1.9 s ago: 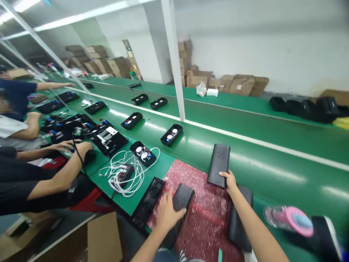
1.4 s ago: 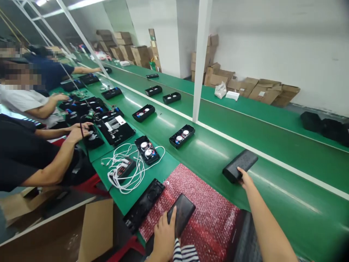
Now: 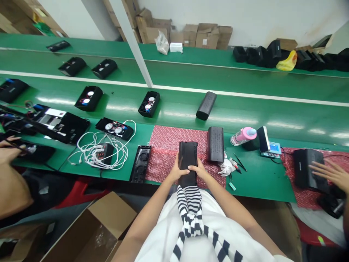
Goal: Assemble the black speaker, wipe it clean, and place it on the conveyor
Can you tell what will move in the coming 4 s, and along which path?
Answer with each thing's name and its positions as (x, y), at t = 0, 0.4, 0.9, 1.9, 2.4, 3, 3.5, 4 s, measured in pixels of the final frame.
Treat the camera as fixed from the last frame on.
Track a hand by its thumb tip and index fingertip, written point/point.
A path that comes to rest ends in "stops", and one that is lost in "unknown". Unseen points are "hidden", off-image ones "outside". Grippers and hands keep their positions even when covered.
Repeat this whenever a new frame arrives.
right hand: (189, 166)/(190, 155) (191, 164)/(191, 154) (187, 166)/(187, 162) stops

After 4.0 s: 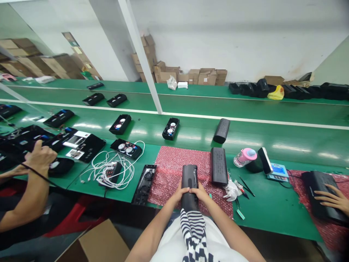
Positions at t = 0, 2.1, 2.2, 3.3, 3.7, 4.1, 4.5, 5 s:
black speaker grille cover: (190, 187) (190, 187) (190, 187) (191, 186) (191, 186) (192, 186) (192, 187) (191, 180)

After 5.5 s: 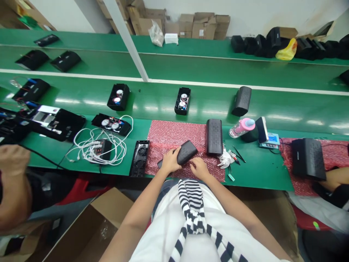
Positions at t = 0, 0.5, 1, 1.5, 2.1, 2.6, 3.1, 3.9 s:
black speaker grille cover: (180, 156) (166, 150) (166, 156) (157, 158) (161, 157) (176, 158) (179, 157) (179, 158)
left hand: (181, 167)/(180, 147) (170, 161)/(158, 143) (172, 167)/(158, 150) (164, 167)/(147, 152) (167, 168)/(151, 151) (178, 170)/(176, 150) (181, 169)/(180, 149) (183, 169)/(182, 150)
right hand: (191, 165)/(188, 162) (179, 172)/(181, 165) (179, 171)/(182, 166) (177, 173)/(180, 168) (176, 172)/(179, 169) (189, 166)/(190, 167) (209, 174)/(211, 176) (203, 167)/(203, 168)

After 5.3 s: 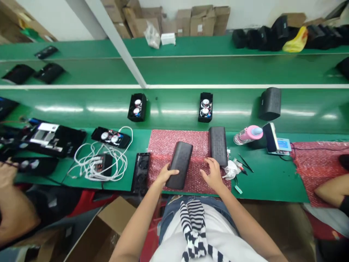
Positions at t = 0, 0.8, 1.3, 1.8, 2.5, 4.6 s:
black speaker grille cover: (180, 165) (193, 110) (191, 162) (189, 179) stops
black speaker base with drivers: (180, 167) (192, 102) (190, 157) (188, 173) (189, 176) (190, 175)
left hand: (179, 169)/(176, 163) (188, 123)/(179, 105) (184, 174)/(180, 156) (187, 193)/(181, 175) stops
right hand: (203, 169)/(205, 159) (197, 130)/(204, 121) (198, 183)/(196, 170) (210, 174)/(213, 177) (193, 189)/(192, 189) unknown

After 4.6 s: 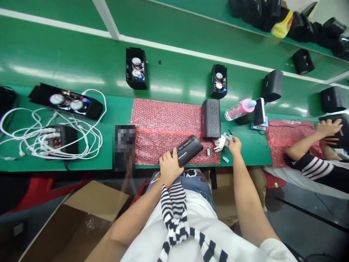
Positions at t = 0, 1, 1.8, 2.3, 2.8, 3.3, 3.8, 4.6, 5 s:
white wiping cloth: (220, 143) (220, 143) (220, 143) (220, 143) (219, 143) (193, 150) (185, 160) (175, 162) (189, 147)
small glue tube: hidden (191, 160) (192, 161) (229, 140) (236, 161) stops
left hand: (180, 165)/(175, 148) (181, 165)/(175, 148) (181, 165)/(175, 148) (181, 165)/(175, 148) (181, 165)/(175, 148) (181, 164)/(173, 149) (180, 163)/(174, 151) (175, 168)/(168, 154) (177, 169)/(169, 155)

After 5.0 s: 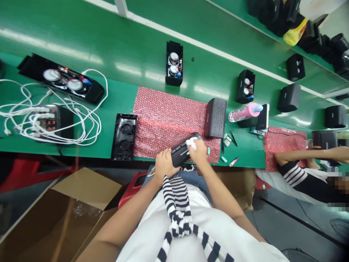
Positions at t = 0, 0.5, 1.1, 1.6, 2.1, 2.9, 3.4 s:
black speaker grille cover: (182, 151) (183, 151) (184, 150) (183, 150) (169, 112) (171, 51) (176, 57)
black speaker base with drivers: (181, 147) (182, 146) (183, 146) (183, 145) (168, 114) (170, 55) (176, 61)
black speaker base with drivers: (174, 63) (174, 63) (174, 63) (174, 63) (174, 63) (174, 63) (226, 34)
white wiping cloth: (191, 143) (184, 154) (182, 159) (190, 146) (189, 141) (189, 135) (189, 136)
left hand: (176, 164)/(170, 149) (177, 164)/(170, 149) (177, 164)/(170, 149) (177, 165)/(170, 148) (156, 124)/(157, 122) (160, 62)/(153, 62) (185, 76)/(180, 78)
right hand: (189, 148)/(188, 144) (188, 155)/(187, 151) (186, 156)/(184, 153) (191, 149)/(191, 148) (191, 146)/(188, 143) (188, 136)/(185, 133) (195, 140)/(191, 137)

